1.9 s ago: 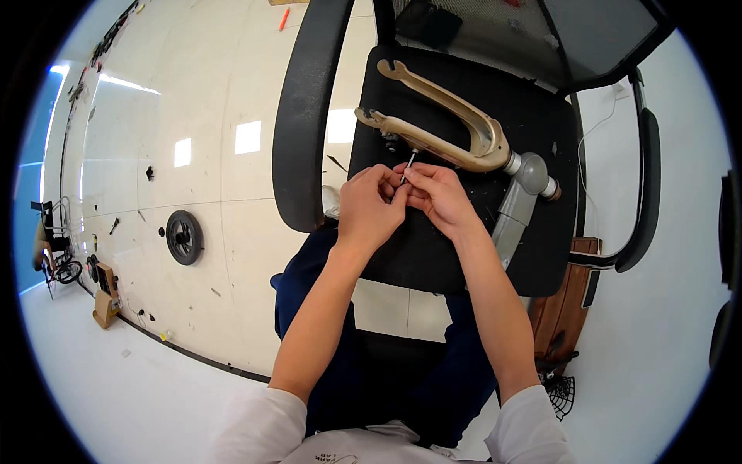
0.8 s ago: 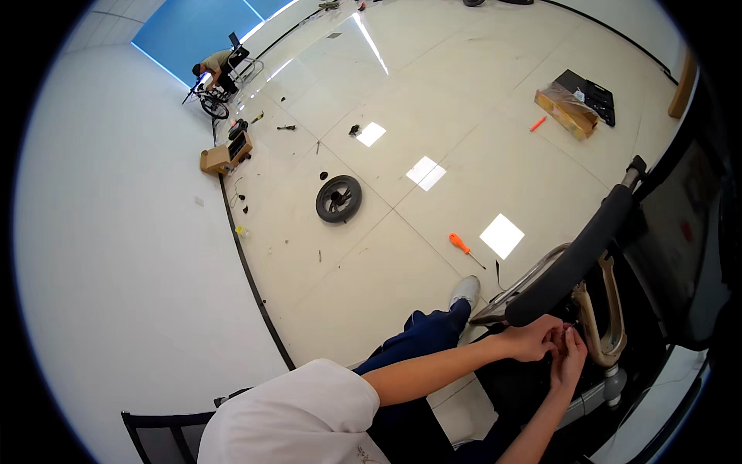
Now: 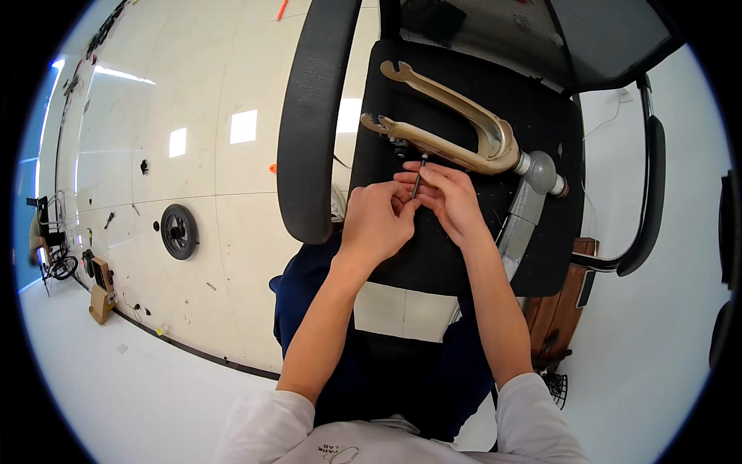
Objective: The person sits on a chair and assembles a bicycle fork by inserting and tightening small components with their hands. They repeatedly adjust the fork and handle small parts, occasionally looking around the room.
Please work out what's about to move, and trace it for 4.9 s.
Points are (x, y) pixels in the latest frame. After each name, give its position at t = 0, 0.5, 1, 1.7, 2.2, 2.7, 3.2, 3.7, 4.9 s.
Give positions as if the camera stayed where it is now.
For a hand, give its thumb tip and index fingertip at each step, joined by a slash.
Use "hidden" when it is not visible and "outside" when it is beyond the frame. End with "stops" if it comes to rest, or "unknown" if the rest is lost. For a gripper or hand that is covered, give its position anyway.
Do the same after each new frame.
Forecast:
left hand: (418, 202)/(408, 204) (423, 204)/(411, 202) (416, 196)/(419, 199) (414, 186)/(415, 198) (419, 199)/(412, 201) (414, 196)/(416, 200) (413, 188)/(421, 199) (408, 201)/(407, 186) (411, 194)/(407, 177)

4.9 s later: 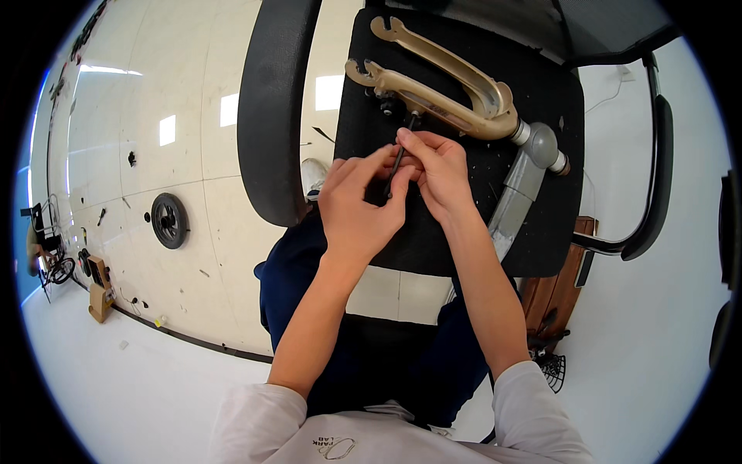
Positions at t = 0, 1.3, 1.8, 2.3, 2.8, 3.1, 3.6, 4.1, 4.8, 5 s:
black L-shaped hex key: (397, 162) hidden hidden (383, 150) (380, 153) (379, 154) (380, 158) (382, 156) stops
left hand: (398, 169)/(392, 151) (387, 180)/(402, 185) (377, 166)/(394, 173) (366, 171)/(380, 181) (368, 171)/(381, 179) (364, 170)/(372, 176) (373, 174)/(378, 181) (397, 169)/(390, 156) (390, 168)/(376, 168) (382, 169)/(370, 169)
right hand: (404, 132)/(398, 140) (407, 127)/(403, 129) (398, 123)/(397, 125) (398, 122)/(387, 128) (399, 121)/(386, 126) (397, 121)/(384, 128) (398, 125)/(385, 133) (410, 116)/(403, 119) (413, 107)/(405, 111) (403, 110)/(397, 113)

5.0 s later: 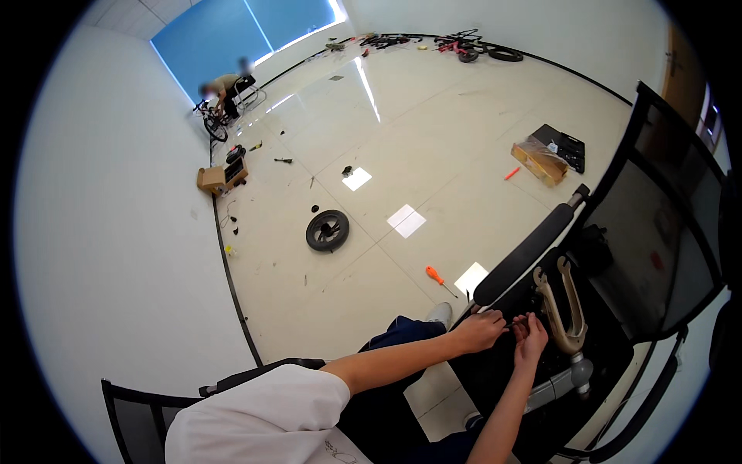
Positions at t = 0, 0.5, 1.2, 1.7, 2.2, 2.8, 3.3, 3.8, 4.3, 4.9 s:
black L-shaped hex key: (508, 327) (510, 321) (513, 316) (512, 327) (513, 325) (516, 334) (523, 328) (515, 330) stops
left hand: (503, 331)/(497, 326) (494, 333)/(496, 327) (495, 327)/(501, 319) (511, 325)/(508, 336) (518, 327)/(502, 341) (511, 348)/(490, 349) (519, 340)/(505, 348) (517, 324)/(512, 339) (512, 335)/(509, 339) (511, 341)/(506, 344)
right hand: (532, 313)/(527, 313) (532, 312)/(527, 313) (531, 313)/(523, 309) (529, 313)/(522, 314) (523, 318)/(517, 319) (516, 330)/(510, 335) (530, 326)/(525, 320) (533, 323)/(526, 320) (532, 321)/(524, 319) (525, 323)/(516, 328)

